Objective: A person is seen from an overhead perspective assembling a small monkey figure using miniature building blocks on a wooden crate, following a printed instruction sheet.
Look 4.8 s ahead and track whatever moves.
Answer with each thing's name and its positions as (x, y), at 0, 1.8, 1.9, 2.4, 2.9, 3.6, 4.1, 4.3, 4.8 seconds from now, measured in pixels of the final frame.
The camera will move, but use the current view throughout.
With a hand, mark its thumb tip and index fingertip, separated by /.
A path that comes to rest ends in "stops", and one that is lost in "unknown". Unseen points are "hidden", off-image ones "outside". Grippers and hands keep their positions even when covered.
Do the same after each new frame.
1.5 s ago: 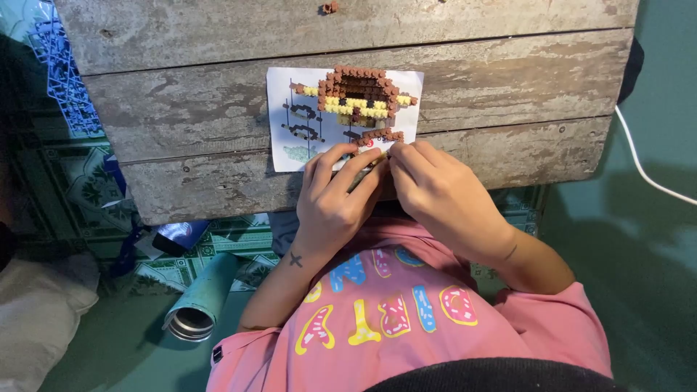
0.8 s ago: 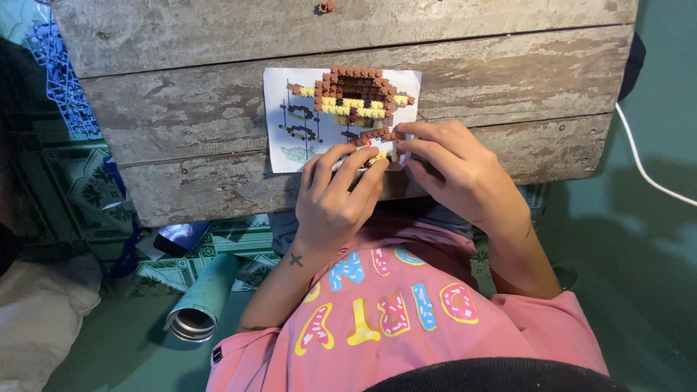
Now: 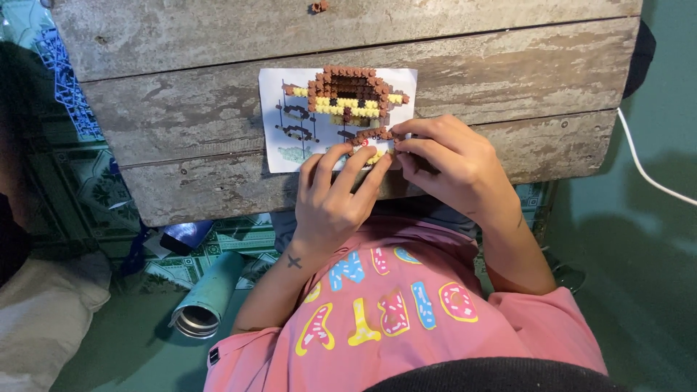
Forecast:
tiny yellow and brown block ear piece: hidden hidden (444, 19) (433, 142) (445, 136) (463, 79) (394, 16) outside outside
left hand: (376, 166)/(388, 157) (367, 168)/(388, 156) (369, 168)/(388, 156) (379, 170)/(392, 162) (395, 179)/(404, 165) (351, 196)/(363, 191) outside outside outside

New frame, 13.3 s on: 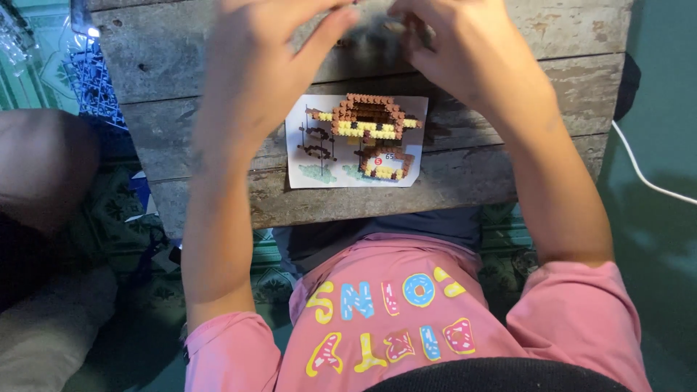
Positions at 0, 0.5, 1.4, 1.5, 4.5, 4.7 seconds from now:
tiny yellow and brown block ear piece: (392, 24) (453, 115) (413, 169) stops
left hand: (336, 21)/(341, 16) (362, 177)/(366, 171) (391, 175)/(395, 169) (392, 175)/(396, 168) outside (346, 1)/outside
right hand: (412, 31)/(408, 29) (465, 123)/(458, 119) (423, 167)/(419, 175) (424, 166)/(419, 174) unknown

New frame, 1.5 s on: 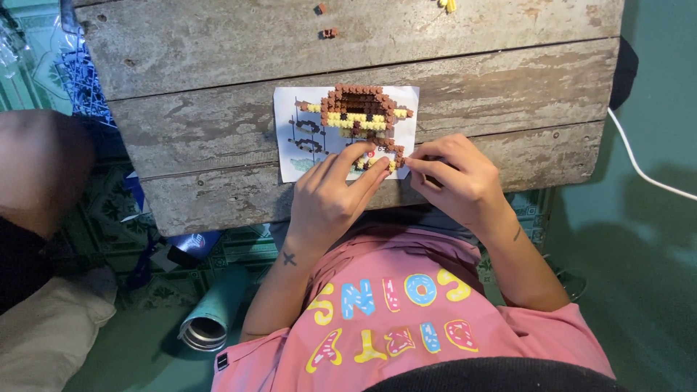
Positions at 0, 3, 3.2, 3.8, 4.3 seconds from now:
tiny yellow and brown block ear piece: hidden outside outside (293, 18) (284, 10)
left hand: (383, 167)/(387, 161) outside outside (290, 20)/(290, 15) (274, 17)/(281, 10)

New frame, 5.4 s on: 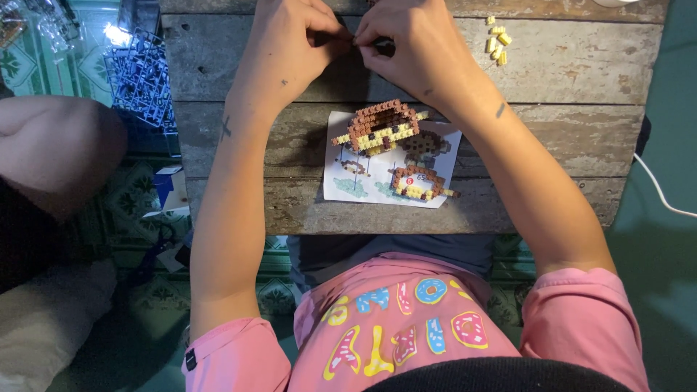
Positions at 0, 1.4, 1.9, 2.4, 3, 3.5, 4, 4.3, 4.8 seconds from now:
tiny yellow and brown block ear piece: (354, 40) (363, 44) (365, 45) (368, 46) (371, 47) (370, 45) (371, 43) (371, 45) (337, 28)
left hand: (347, 40)/(352, 39) (360, 39)/(359, 34) (356, 42)/(355, 37) (360, 43)/(361, 38) (360, 44)/(363, 39) (360, 46)/(361, 39) (360, 47)/(360, 41) (362, 47)/(361, 37) (321, 30)/(326, 39)
right hand: (367, 43)/(363, 44) (389, 39)/(387, 39) (387, 49)/(391, 49) (397, 45)/(397, 47) (383, 46)/(382, 47) (387, 46)/(384, 47) (389, 44)/(388, 48) (393, 47)/(380, 41) (467, 167)/(461, 157)

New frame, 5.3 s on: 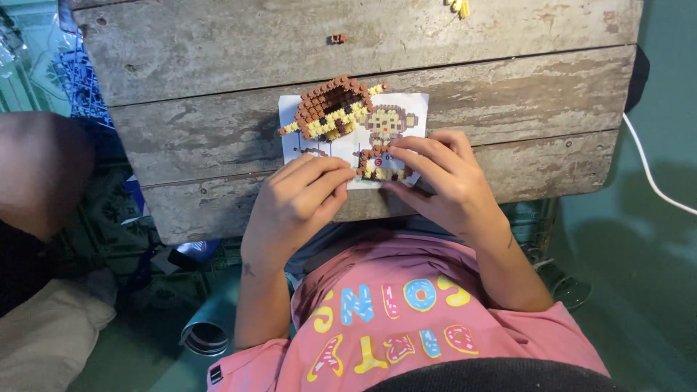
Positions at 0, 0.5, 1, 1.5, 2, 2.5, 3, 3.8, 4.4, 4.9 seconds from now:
left hand: (341, 175)/(353, 178) (351, 171)/(354, 172) (349, 169)/(354, 171) (346, 168)/(352, 170) (347, 169)/(353, 170) (347, 167)/(352, 170) (347, 166)/(353, 170) (349, 170)/(358, 167) (359, 191)/(370, 167) (285, 167)/(290, 162)
right hand: (392, 174)/(391, 149) (395, 170)/(390, 150) (393, 170)/(390, 151) (393, 171)/(390, 151) (394, 170)/(390, 151) (392, 170)/(390, 150) (391, 170)/(389, 150) (393, 172)/(392, 150) (389, 210)/(404, 161) (420, 180)/(418, 157)

